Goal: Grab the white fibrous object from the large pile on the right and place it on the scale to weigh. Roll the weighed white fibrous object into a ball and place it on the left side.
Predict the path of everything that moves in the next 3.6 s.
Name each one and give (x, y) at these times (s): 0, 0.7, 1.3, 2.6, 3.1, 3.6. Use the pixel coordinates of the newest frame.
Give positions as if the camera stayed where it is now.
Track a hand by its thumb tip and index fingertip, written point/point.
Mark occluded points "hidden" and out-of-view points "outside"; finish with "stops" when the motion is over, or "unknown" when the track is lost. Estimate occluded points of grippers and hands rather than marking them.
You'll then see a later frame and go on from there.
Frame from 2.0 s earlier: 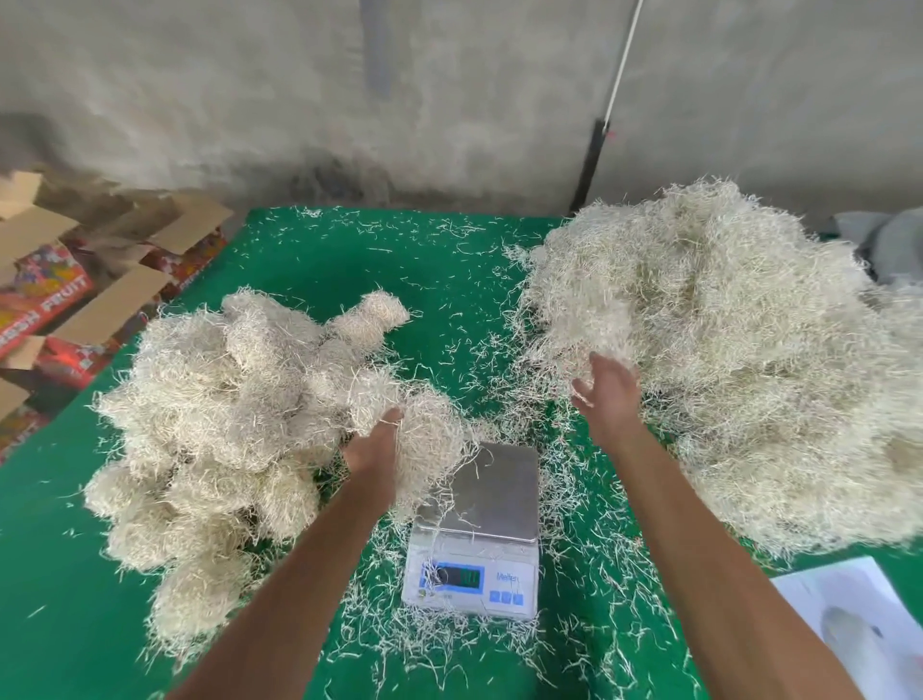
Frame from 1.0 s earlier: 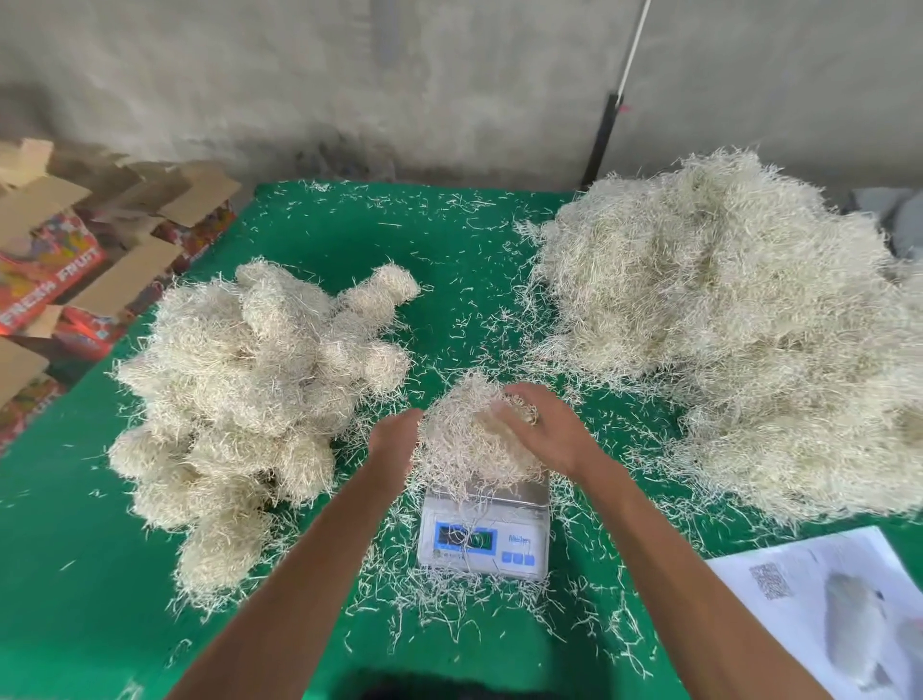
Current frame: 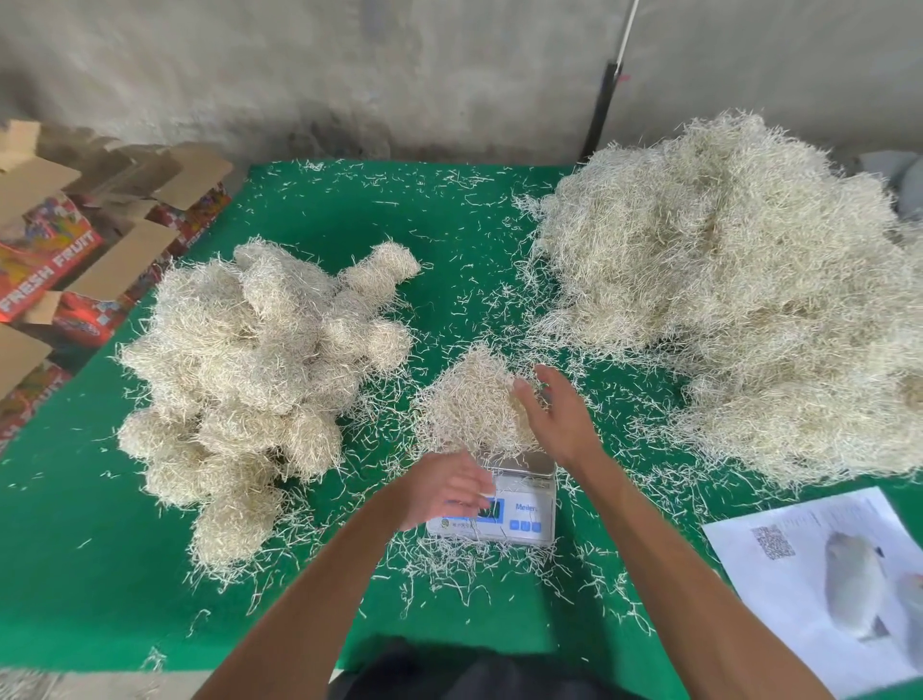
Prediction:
white fibrous clump: (473, 407) (473, 407) (491, 393) (470, 406) (431, 415) (370, 385)
left hand: (476, 470)/(483, 484) (383, 467)/(388, 472) (521, 381)/(461, 363) (460, 370)/(488, 387) (396, 397)/(413, 415) (332, 395)/(347, 413)
right hand: (517, 380)/(538, 361) (532, 382)/(541, 370) (543, 388)/(532, 406) (499, 357)/(488, 367) (556, 346)/(546, 346) (504, 388)/(523, 371)

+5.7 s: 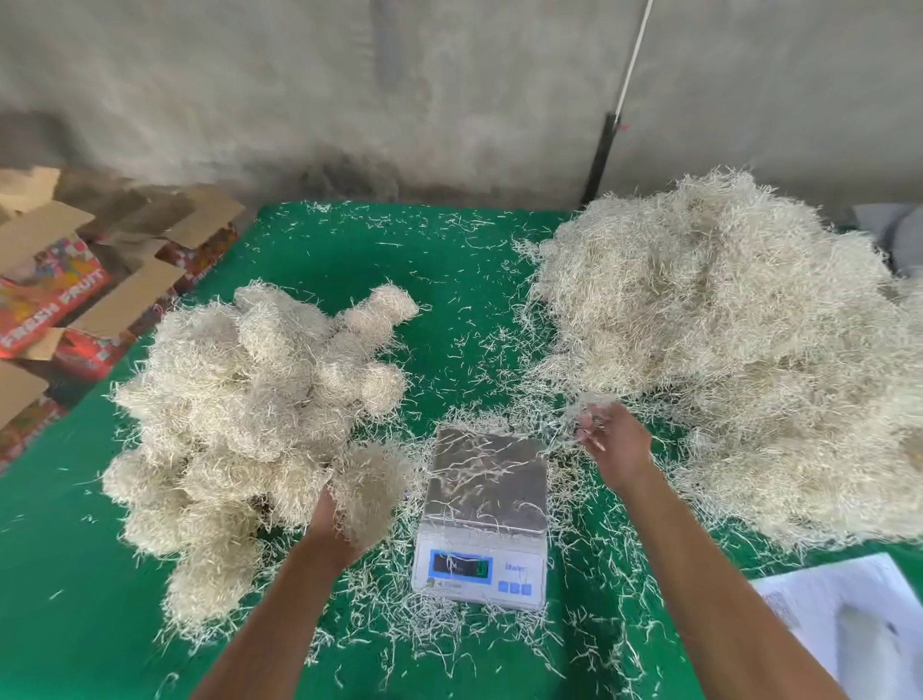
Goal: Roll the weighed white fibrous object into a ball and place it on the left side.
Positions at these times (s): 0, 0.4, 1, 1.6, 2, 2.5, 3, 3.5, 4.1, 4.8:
white fibrous clump: (371, 491) (403, 475) (427, 476) (402, 491) (411, 488) (405, 483) (418, 469) (441, 371) (489, 426) (490, 465)
small white fiber tuft: (591, 417) (604, 444) (604, 444) (591, 441) (601, 443) stops
left hand: (370, 510)/(318, 525) (384, 471)/(362, 493) (405, 479)/(422, 481) (375, 467)/(399, 468) (384, 463)/(409, 476) (379, 475)/(401, 475) (385, 459)/(399, 474) (427, 354)/(383, 372) (463, 446)/(454, 442) (435, 465)/(440, 471)
right hand: (605, 411)/(597, 409) (483, 434)/(488, 417) (497, 422)/(489, 430) (596, 456)/(609, 462) (518, 445)/(489, 487) (514, 423)/(473, 444) (478, 421)/(460, 434) (479, 444)/(453, 489) (491, 408)/(518, 386) (531, 426)/(539, 420)

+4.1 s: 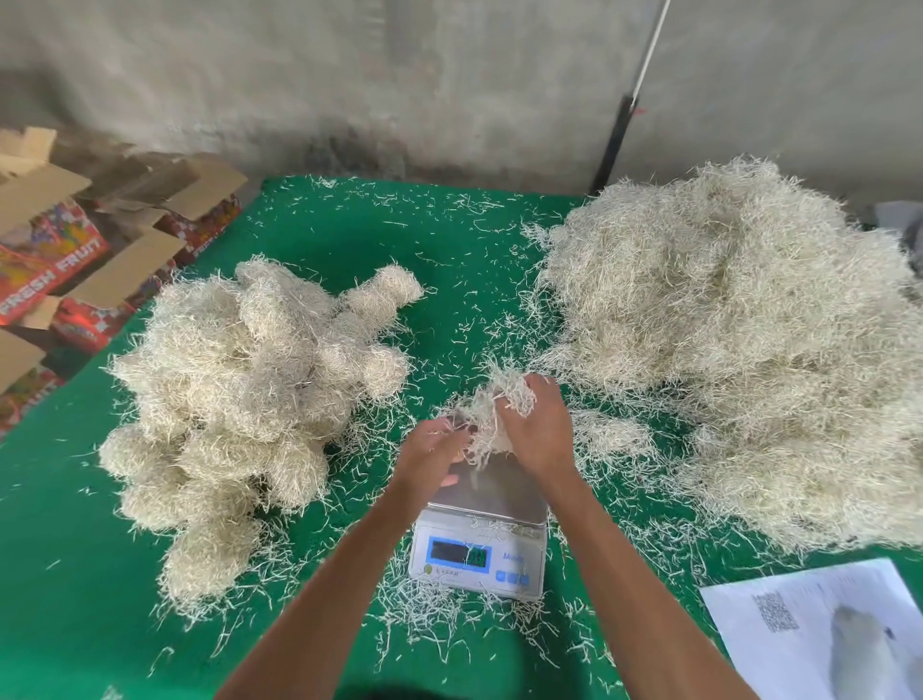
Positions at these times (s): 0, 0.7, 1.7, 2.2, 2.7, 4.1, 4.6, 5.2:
white fibrous clump: (493, 414) (493, 454) (493, 454) (460, 434) (458, 434) hidden (420, 468) (454, 448)
left hand: (466, 434)/(457, 430) (436, 452)/(441, 459) (426, 442)/(404, 426) (474, 413)/(415, 423) (453, 416)/(451, 423) unknown
right hand: (496, 396)/(524, 375) (537, 417)/(544, 410) (560, 427)/(554, 435) (509, 412)/(486, 424) (512, 385)/(507, 397) (624, 386)/(615, 385) (532, 459)/(548, 455) (492, 431)/(497, 397)

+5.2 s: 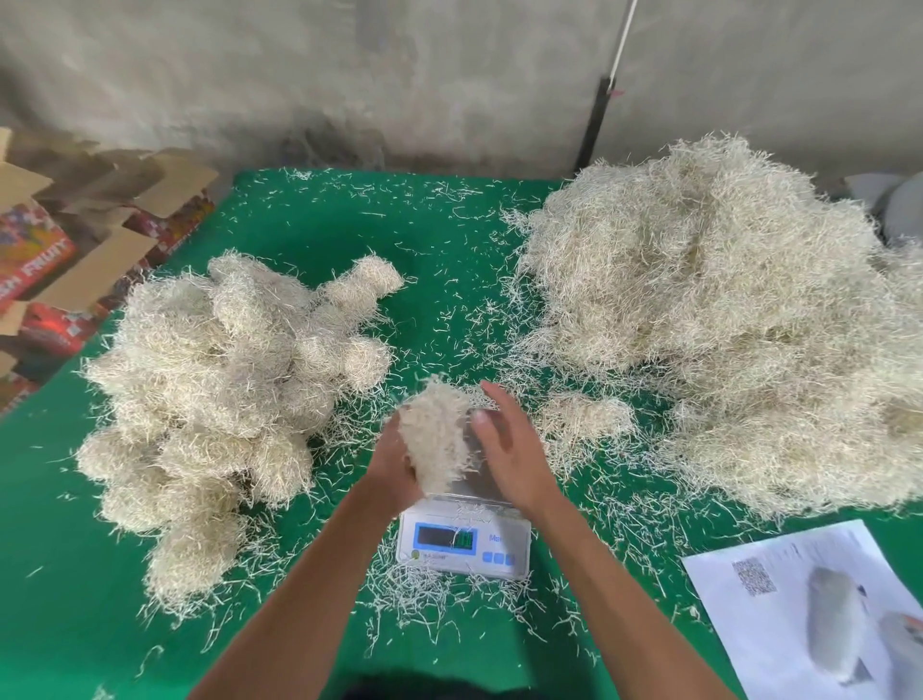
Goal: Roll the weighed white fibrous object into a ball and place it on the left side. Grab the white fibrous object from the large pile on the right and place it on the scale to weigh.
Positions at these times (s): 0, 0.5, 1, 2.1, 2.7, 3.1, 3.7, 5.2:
white fibrous clump: (436, 434) (458, 437) (469, 441) (469, 441) (478, 435) (480, 393) (343, 414) hidden
left hand: (430, 418)/(437, 415) (423, 428)/(428, 436) (429, 439)/(430, 452) (466, 496)/(473, 502) (473, 393)/(487, 408) (440, 391)/(455, 399) (334, 360)/(360, 359) (466, 356)/(460, 344)
right hand: (471, 414)/(475, 382) (447, 455)/(463, 402) (489, 422)/(509, 402) (542, 452)/(544, 444) (509, 404)/(491, 414) (505, 339)/(535, 362) (348, 403)/(335, 379) (537, 375)/(562, 368)

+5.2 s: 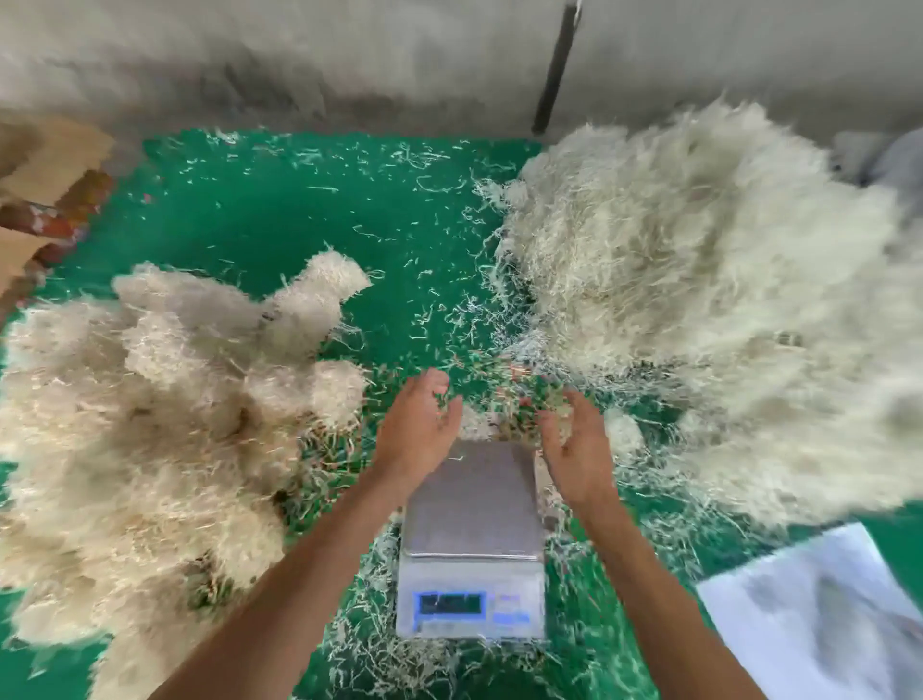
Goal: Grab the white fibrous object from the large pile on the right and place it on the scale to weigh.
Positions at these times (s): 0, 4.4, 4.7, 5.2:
white fibrous clump: hidden (411, 465) (417, 511) (433, 506)
left hand: (460, 397)/(450, 379) (424, 436)/(404, 422) (372, 436)/(411, 443) (364, 528)/(372, 529)
right hand: (543, 412)/(567, 395) (415, 407)/(421, 401) (398, 494)/(410, 455) (435, 534)/(434, 432)

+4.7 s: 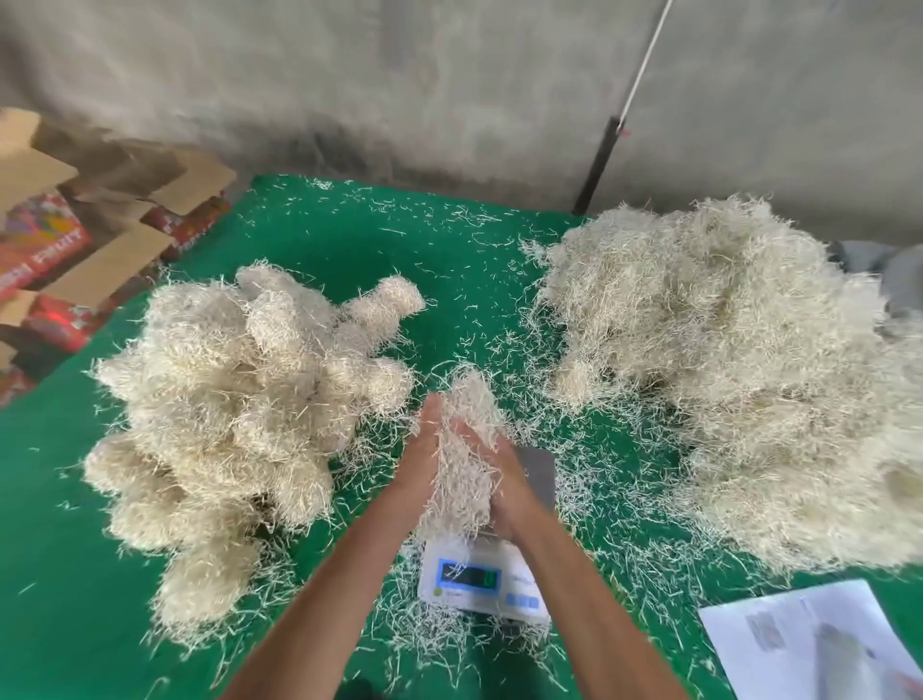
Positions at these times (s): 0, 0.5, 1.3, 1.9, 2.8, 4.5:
white fibrous clump: (463, 459) (470, 473) (480, 474) (480, 474) (474, 440) (459, 435)
left hand: (438, 392)/(460, 417) (412, 479)/(414, 488) (400, 466)/(408, 482) (391, 449)/(386, 462) (460, 452)/(431, 452) (425, 433)/(426, 431)
right hand: (460, 424)/(461, 420) (468, 497)/(478, 412) (498, 447)/(544, 415) (536, 440)/(573, 429) (501, 400)/(540, 391) (528, 361)/(549, 383)

